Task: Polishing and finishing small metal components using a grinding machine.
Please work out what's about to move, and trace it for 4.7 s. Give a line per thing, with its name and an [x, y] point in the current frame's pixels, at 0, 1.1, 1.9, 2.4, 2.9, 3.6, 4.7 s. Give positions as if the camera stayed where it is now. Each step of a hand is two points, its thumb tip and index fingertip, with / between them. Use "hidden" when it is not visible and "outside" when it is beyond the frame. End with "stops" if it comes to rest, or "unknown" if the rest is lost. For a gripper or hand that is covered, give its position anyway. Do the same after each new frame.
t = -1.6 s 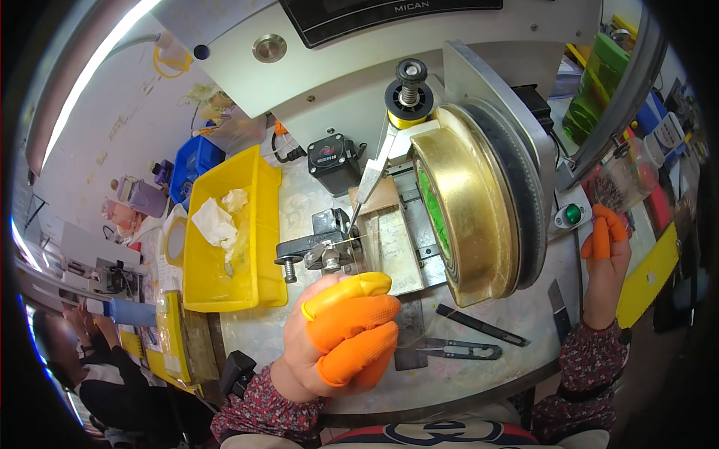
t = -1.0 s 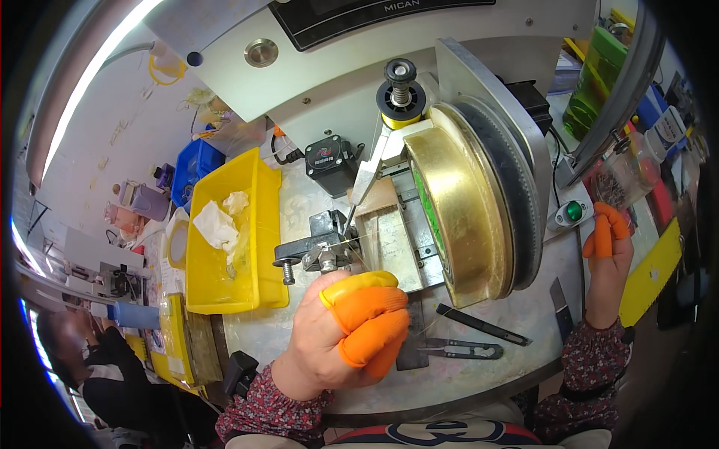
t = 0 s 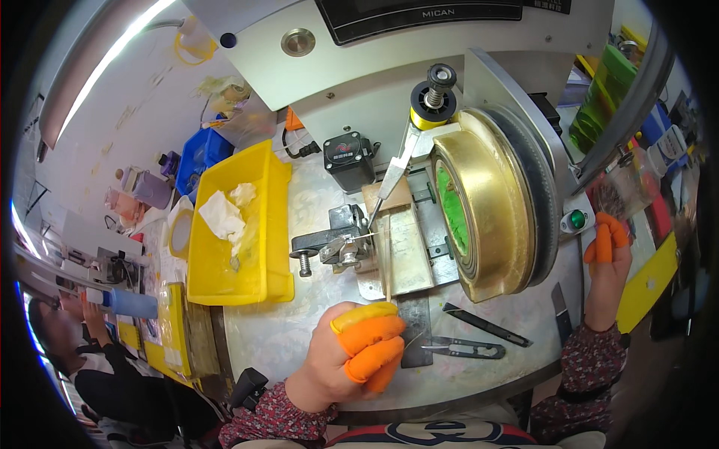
gray thread snips: [465, 348] [446, 348] [473, 386] [479, 386] stops
thin wooden stick: [386, 269] [374, 278] stops
right hand: [603, 230]/[598, 215] [463, 361]/[465, 337] [489, 379]/[491, 364] [465, 391]/[489, 359] [466, 388]/[490, 357] stops

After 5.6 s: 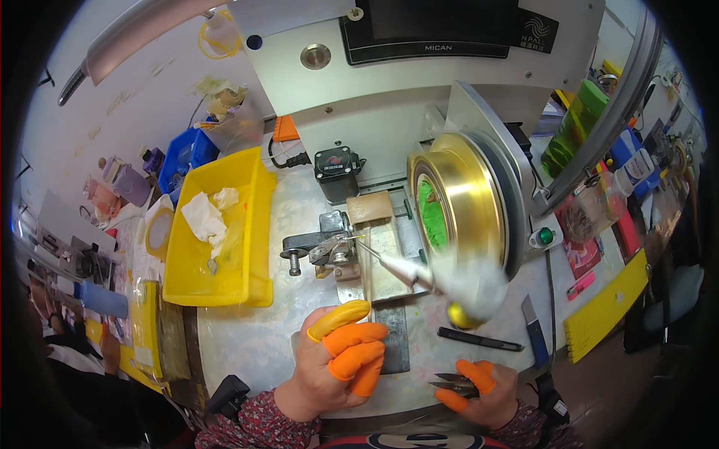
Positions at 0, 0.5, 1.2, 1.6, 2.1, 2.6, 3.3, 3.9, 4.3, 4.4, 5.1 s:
gray thread snips: [457, 385] [454, 386] [453, 386] [457, 381] [455, 379] [453, 379] [433, 376] [371, 288] [372, 279] [371, 280] [461, 371]
thin wooden stick: [366, 275] [366, 277] [367, 304] stops
left hand: [373, 353]/[381, 348] [372, 353]/[378, 347] [317, 371]/[309, 367] [264, 240]/[268, 233] [197, 249]/[181, 218] [317, 264]/[315, 238] [301, 222]/[318, 209] [304, 232]/[312, 229] [322, 274]/[312, 277] [324, 269]/[313, 269] [186, 219]/[187, 206]
right hand: [441, 395]/[462, 368] [436, 398]/[459, 369] [436, 398]/[457, 370] [439, 393]/[458, 365] [440, 390]/[457, 362] [440, 390]/[456, 364] [408, 394]/[413, 369] [396, 261]/[335, 294] [388, 255]/[349, 291] [383, 256]/[349, 290] [448, 381]/[456, 365]

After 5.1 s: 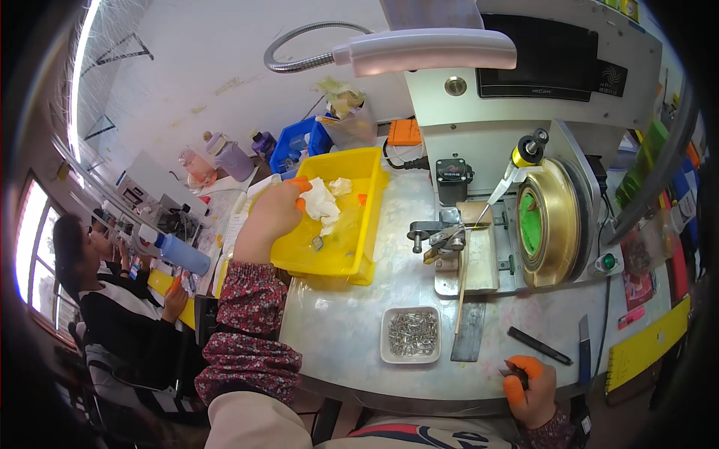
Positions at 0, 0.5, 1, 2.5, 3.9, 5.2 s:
small metal piece with yellow thread: [471, 228] [471, 228] [471, 228] [464, 228] [482, 324] hidden
left hand: [302, 199]/[303, 189] [227, 241]/[224, 221] [213, 287]/[220, 278] [438, 236]/[433, 216] [459, 344]/[477, 332] [457, 321]/[455, 323]
right hand: [504, 378]/[513, 367] [502, 382]/[512, 368] [502, 378]/[509, 364] [476, 223]/[467, 227] [488, 335]/[483, 319] unknown

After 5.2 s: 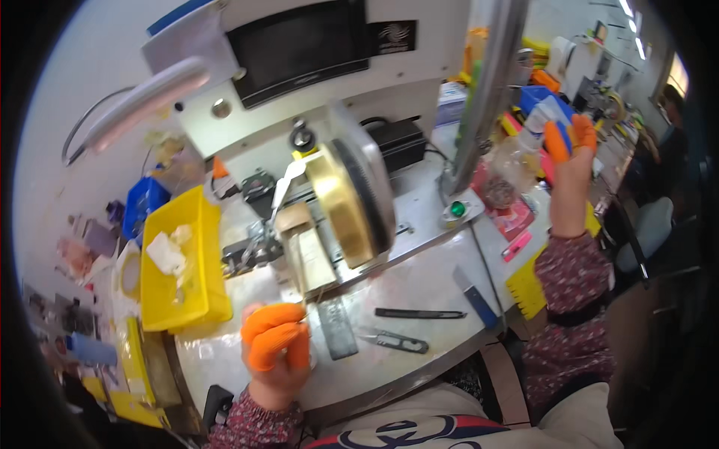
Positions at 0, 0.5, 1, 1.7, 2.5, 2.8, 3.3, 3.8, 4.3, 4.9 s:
black utility knife: [420, 313] [420, 313] [420, 313] [420, 313] [420, 313] [420, 313] [420, 313] [409, 312] [438, 295] [405, 304]
small white glue bottle: [544, 118] [530, 198] [454, 365] [442, 356] [607, 157] [574, 112] [530, 124] stops
small metal piece with yellow thread: hidden [332, 311] [327, 312] [330, 309] hidden hidden hidden [312, 305] [317, 301] [319, 302]
left hand: [303, 324]/[295, 327] [324, 327]/[322, 324] [321, 330]/[319, 325] [325, 332]/[327, 327] [291, 316]/[289, 312] [282, 323]/[280, 322] [290, 313]/[282, 317] [316, 314]/[304, 313] [316, 311]/[304, 307] [323, 318]/[312, 313]
right hand: [544, 134]/[568, 119] [616, 175]/[619, 146] [448, 372]/[458, 330] [425, 360]/[449, 319] [614, 160]/[635, 144] [574, 113]/[596, 99] [529, 134]/[546, 105] [414, 323]/[402, 303] [412, 312]/[413, 300] [355, 336]/[360, 263]

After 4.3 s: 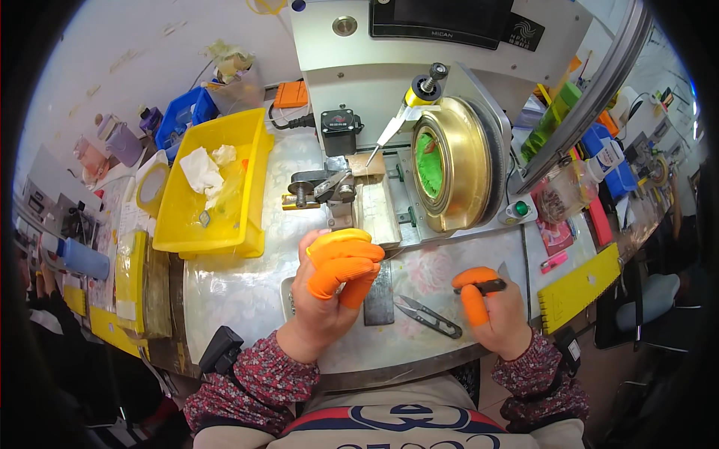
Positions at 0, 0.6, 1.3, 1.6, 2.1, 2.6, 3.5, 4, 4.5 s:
black utility knife: [489, 286] [510, 280] [484, 267] [484, 278] [480, 306] [485, 342] [453, 283] stops
small metal piece with yellow thread: [383, 259] [387, 262] [385, 265] [386, 264] [388, 270] [385, 273] hidden hidden [472, 229]
left hand: [375, 270]/[371, 263] [381, 279]/[382, 271] [379, 284]/[389, 279] [377, 288]/[391, 280] [381, 290]/[388, 275] [381, 287]/[389, 278] [412, 188]/[424, 169] [405, 196]/[414, 170] [447, 257]/[470, 239]
right hand: [461, 296]/[465, 285] [455, 304]/[478, 228] [417, 287]/[445, 236] [416, 297]/[447, 242] [407, 307]/[419, 267] [429, 356]/[466, 316] [458, 178]/[437, 158] [476, 170]/[468, 155] [485, 261]/[489, 234]

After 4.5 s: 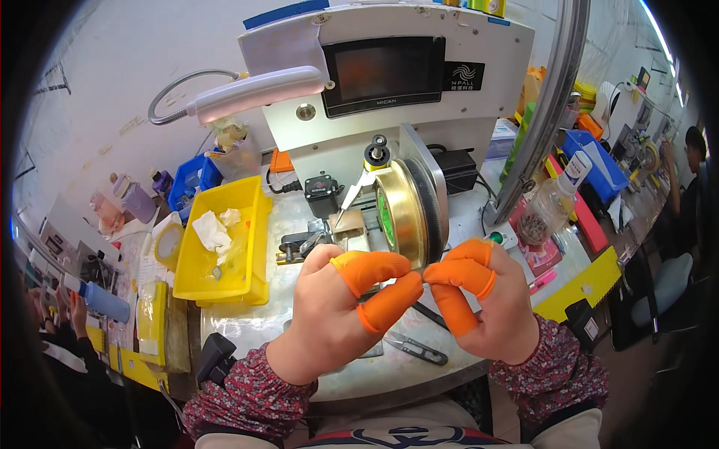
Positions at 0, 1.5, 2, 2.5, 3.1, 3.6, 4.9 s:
small metal piece with yellow thread: [419, 271] [326, 197] [325, 202] [325, 201] [330, 200] [297, 196] [290, 181]
left hand: [402, 295]/[412, 280] [321, 210]/[312, 201] [322, 215]/[313, 209] [323, 214]/[313, 206] [326, 216]/[316, 206] [295, 213]/[291, 202] [283, 196]/[281, 185]
right hand: [437, 296]/[432, 274] [353, 210]/[347, 188] [353, 213]/[356, 195] [353, 212]/[356, 194] [356, 212]/[355, 190] [277, 367]/[223, 331] [248, 274]/[251, 242]

